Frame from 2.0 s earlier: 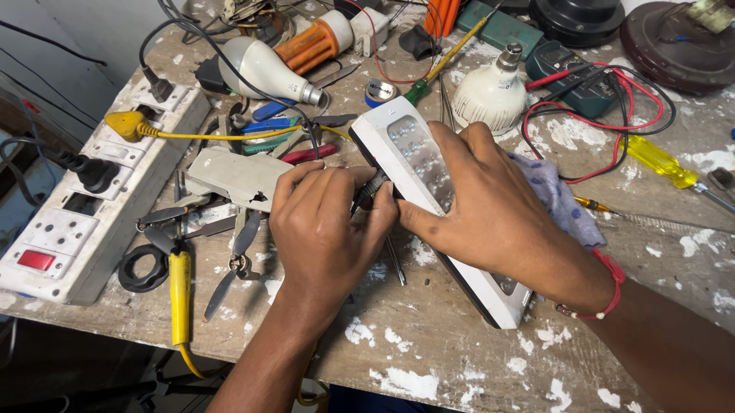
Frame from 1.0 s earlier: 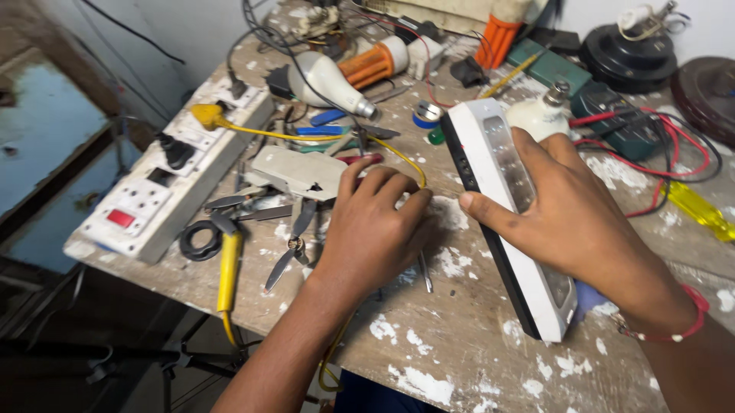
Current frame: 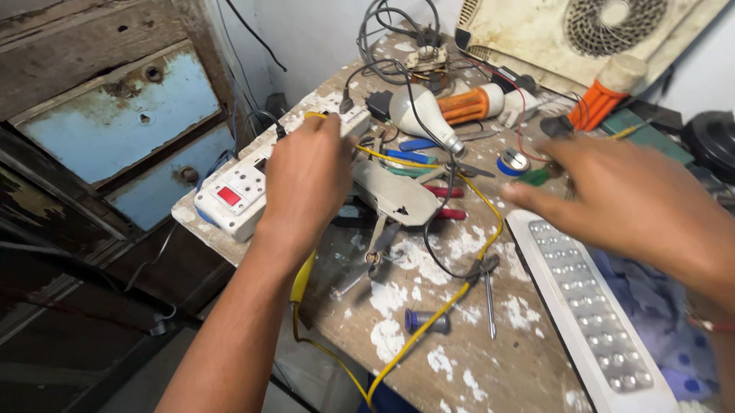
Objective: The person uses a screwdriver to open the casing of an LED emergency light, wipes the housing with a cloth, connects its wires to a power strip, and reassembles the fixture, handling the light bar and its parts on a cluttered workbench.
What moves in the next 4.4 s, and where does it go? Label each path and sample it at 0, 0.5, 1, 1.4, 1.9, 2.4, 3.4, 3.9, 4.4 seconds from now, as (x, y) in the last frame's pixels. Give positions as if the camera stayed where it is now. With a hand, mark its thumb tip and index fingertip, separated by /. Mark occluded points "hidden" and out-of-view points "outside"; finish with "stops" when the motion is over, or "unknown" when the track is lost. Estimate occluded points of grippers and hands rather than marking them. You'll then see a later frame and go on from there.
short black power cord: (448, 161) (448, 161) (427, 129) (430, 130) (430, 124) (457, 124) (538, 179) (539, 150) (571, 161)
left hand: (349, 141)/(333, 138) (344, 125)/(342, 101) (340, 133)/(333, 106) (341, 136)/(336, 123) (339, 136)/(336, 134) (391, 94)/(380, 92) (474, 129)/(473, 151) (507, 90)/(507, 123) (520, 152)/(535, 196)
right hand: (505, 201)/(539, 165) (388, 48)/(367, 28) (362, 71)/(361, 62) (360, 67)/(360, 64) (367, 21)/(371, 23) (420, 11)/(422, 23) (569, 52)/(534, 86) (553, 111)/(520, 141) (580, 54)/(558, 88)

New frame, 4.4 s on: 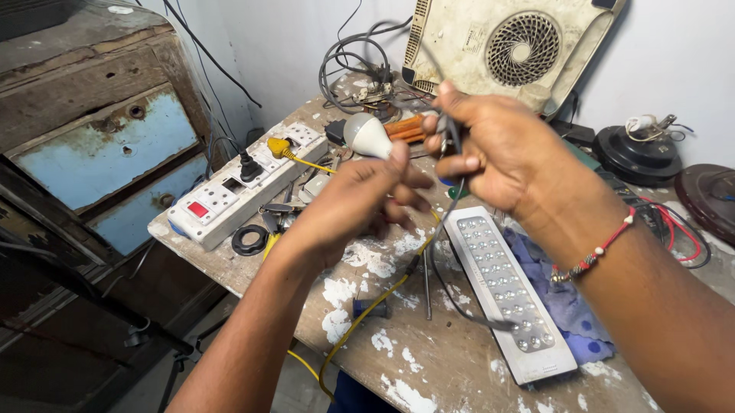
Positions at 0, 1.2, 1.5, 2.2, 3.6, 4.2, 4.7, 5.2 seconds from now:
white and black LED emergency light: (505, 289) (505, 289) (505, 289) (505, 289) (505, 289) (527, 261) (515, 253) (475, 246)
short black power cord: (450, 161) (408, 182) (449, 151) (393, 132) (425, 157) stops
left hand: (405, 154)/(429, 189) (376, 155)/(397, 163) (383, 160)/(403, 160) (320, 139)/(327, 143) (381, 169)/(381, 184) (515, 245)/(512, 270) (525, 239)/(520, 256) (494, 193)/(524, 225)
right hand: (448, 83)/(439, 108) (408, 205)/(408, 166) (446, 164)/(439, 141) (405, 154)/(399, 137) (475, 313)/(506, 234) (553, 269)/(547, 241) (600, 252)/(562, 261) (609, 272)/(616, 265)

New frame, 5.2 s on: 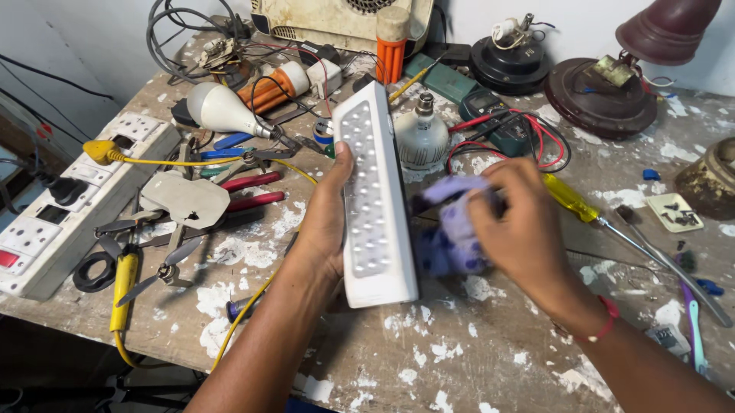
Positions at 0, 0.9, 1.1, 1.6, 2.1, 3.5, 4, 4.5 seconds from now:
white and black LED emergency light: (374, 195) (401, 182) (396, 173) (375, 163) (372, 202) (372, 232) (387, 239) (422, 237)
purple polka-dot cloth: (455, 224) (469, 268) (463, 251) stops
left hand: (345, 140)/(389, 166) (368, 131)/(415, 157) (346, 131)/(396, 145) (310, 146)/(374, 126) (345, 155)/(381, 180) (387, 260)/(342, 226) (446, 247)/(420, 211) (629, 270)/(597, 225)
right hand: (471, 194)/(478, 185) (457, 223)/(474, 214) (456, 251)/(472, 210) (410, 270)/(452, 226) (413, 269)/(423, 215) (417, 323)/(396, 282) (487, 313)/(483, 279) outside

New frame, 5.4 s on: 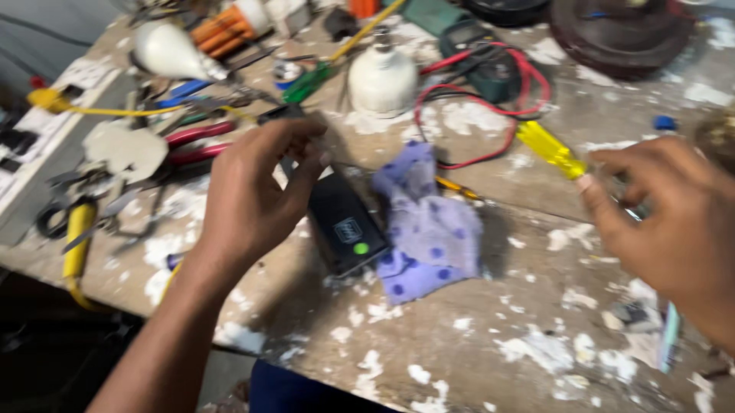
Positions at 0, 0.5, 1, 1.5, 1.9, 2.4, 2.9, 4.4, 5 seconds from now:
white and black LED emergency light: (324, 195) (284, 175) (272, 177) (274, 179) (261, 187) (309, 159) (256, 170) (250, 172) (249, 170)
left hand: (320, 159)/(319, 128) (298, 228)/(300, 200) (291, 236)/(290, 211) (292, 235)/(296, 209) (303, 248)/(323, 179) (248, 209)/(225, 119) (323, 230)/(342, 163) (339, 229)/(349, 170) (339, 232)/(329, 175)
right hand: (584, 183)/(600, 159) (351, 291)/(379, 203) (365, 303)/(377, 213) (364, 301)/(379, 211) (363, 294)/(367, 207) (396, 215)/(404, 162) (349, 260)/(348, 219) (372, 234)/(369, 220) (356, 232)/(353, 218)

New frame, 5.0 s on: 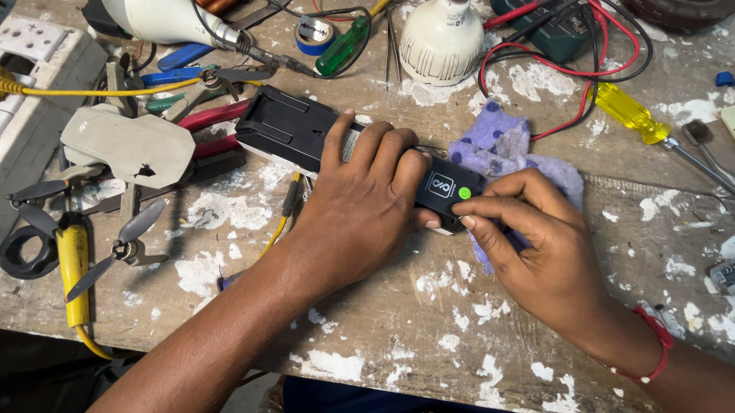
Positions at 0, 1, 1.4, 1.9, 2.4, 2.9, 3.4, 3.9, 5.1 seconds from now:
small orange precision screwdriver: (540, 159) (540, 159) (540, 159) (540, 159) (548, 114) (520, 187) (503, 198) (499, 198) (491, 193)
left hand: (440, 223)/(419, 156) (437, 225)/(417, 159) (431, 226)/(413, 159) (430, 222)/(408, 159) (433, 225)/(415, 154) (435, 221)/(429, 138) stops
right hand: (467, 221)/(462, 206) (466, 245)/(460, 229) (562, 191)/(594, 139) (606, 279)/(591, 258) (553, 142)/(551, 108) (495, 210)/(503, 183) (487, 224)/(490, 192) (485, 222)/(488, 191) (488, 210)/(492, 163)

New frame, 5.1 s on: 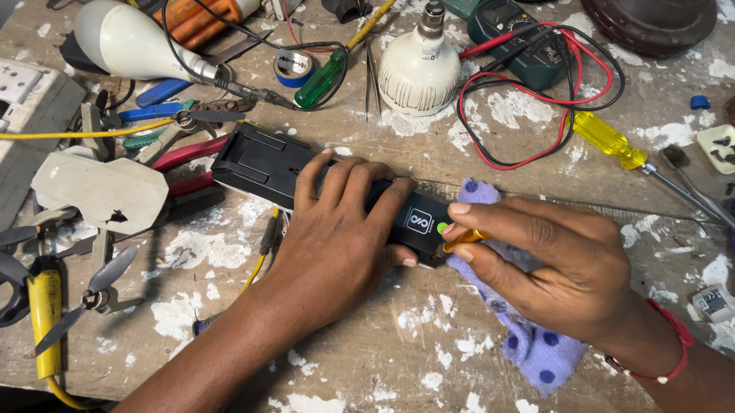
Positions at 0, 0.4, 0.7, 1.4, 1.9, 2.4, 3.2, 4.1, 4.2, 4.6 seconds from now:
right hand: (463, 251)/(463, 207) (446, 259)/(441, 200) (461, 245)/(432, 213) (474, 241)/(484, 224) (468, 248)/(482, 228) (471, 260)/(485, 234) (470, 266)/(491, 240) (457, 244)/(491, 227) (453, 243)/(485, 222) (455, 242)/(480, 222)

